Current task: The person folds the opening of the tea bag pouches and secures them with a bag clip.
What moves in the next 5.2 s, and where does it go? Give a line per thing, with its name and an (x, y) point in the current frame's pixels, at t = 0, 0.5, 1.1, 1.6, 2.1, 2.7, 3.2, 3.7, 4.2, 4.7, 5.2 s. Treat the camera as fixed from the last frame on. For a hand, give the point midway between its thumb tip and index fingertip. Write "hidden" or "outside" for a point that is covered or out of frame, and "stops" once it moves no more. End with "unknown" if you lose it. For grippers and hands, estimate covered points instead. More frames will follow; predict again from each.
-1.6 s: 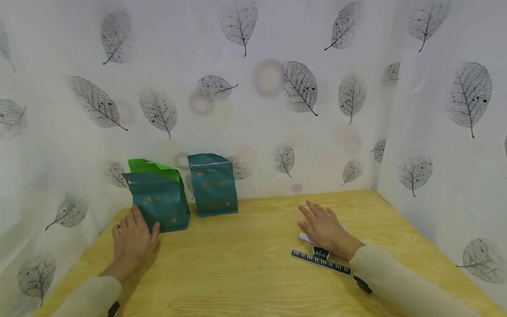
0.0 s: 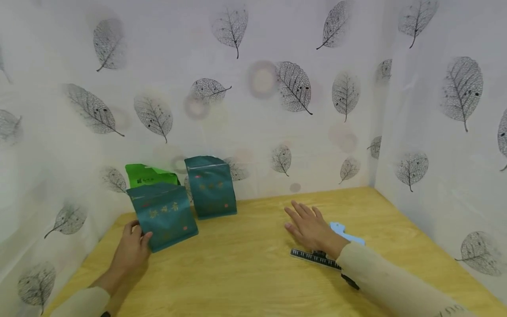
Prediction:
teal tea pouch: (164, 217) (170, 216) (178, 218) (188, 219) (195, 219) (202, 218) (209, 218) (217, 217) (222, 217) (230, 216) (236, 217)
left hand: (147, 234) (152, 234) (161, 233) (171, 231) (177, 231) (185, 231) (191, 228) (199, 227) (205, 229) (212, 231) (218, 231)

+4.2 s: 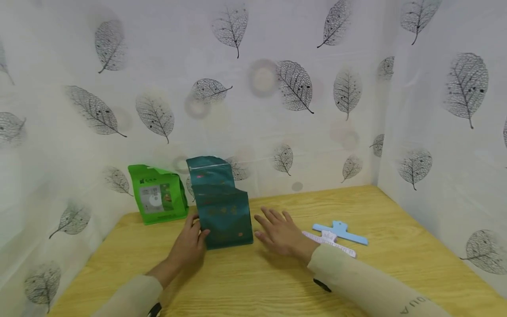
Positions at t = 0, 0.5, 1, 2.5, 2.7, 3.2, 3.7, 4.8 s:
teal tea pouch: (224, 217) (231, 216) (238, 217) (256, 233) (256, 232) (256, 229) (258, 230) (258, 233)
left hand: (207, 229) (213, 231) (220, 230) (237, 246) (237, 245) (232, 226) (241, 193) (251, 210)

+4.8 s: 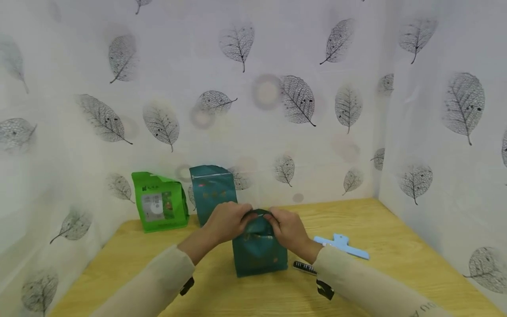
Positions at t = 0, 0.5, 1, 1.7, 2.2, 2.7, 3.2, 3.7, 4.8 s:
right hand: (265, 219) (265, 220) (264, 220) (262, 218) (265, 219) (263, 219) (257, 219) (264, 222) (267, 229)

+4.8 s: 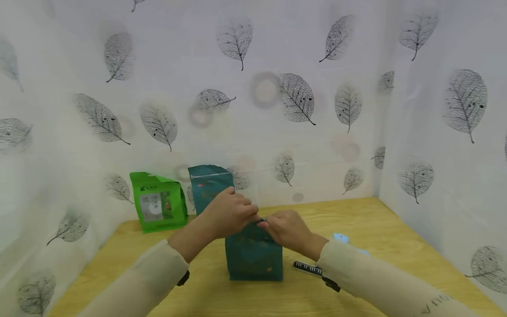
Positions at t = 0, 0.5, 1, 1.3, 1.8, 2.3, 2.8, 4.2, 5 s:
black piano-key bag clip: (310, 269) (310, 269) (310, 269) (310, 269) (310, 269) (310, 269) (310, 269) (319, 266) (309, 214)
left hand: (254, 218) (254, 220) (246, 217) (245, 212) (246, 209) (251, 215) stops
right hand: (266, 230) (270, 233) (275, 234) (278, 237) (282, 239) (281, 239) (296, 243) (318, 261) (302, 208)

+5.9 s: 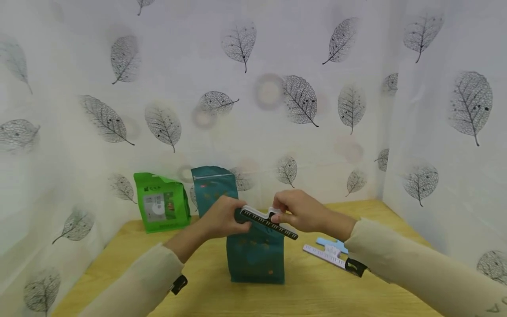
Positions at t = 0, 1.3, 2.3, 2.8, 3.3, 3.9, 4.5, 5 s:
left hand: (249, 222) (254, 219) (246, 221) (247, 246) stops
right hand: (274, 217) (275, 231) (272, 241) (268, 246) (268, 243) (269, 244) (270, 241) (270, 240)

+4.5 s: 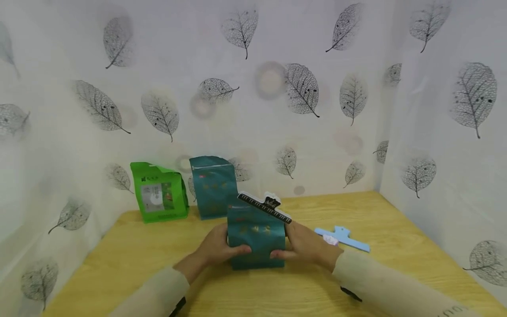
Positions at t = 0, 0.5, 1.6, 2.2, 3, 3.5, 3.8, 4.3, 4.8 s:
teal tea pouch: (256, 235) (257, 234) (259, 229) (264, 220) (273, 202) (281, 193) (288, 188) stops
teal tea pouch: (215, 187) (215, 187) (215, 187) (215, 187) (215, 187) (215, 187) (215, 187) (223, 185) (226, 190)
black piano-key bag clip: (266, 207) (266, 206) (269, 202) (273, 196) (283, 181) (291, 174) (297, 168) stops
left hand: (250, 237) (249, 236) (252, 237) (242, 225) (217, 215) (202, 208) (202, 205) (204, 205) (208, 211)
right hand: (270, 232) (271, 232) (266, 229) (269, 224) (279, 209) (287, 205) (296, 196) (307, 202) (300, 209)

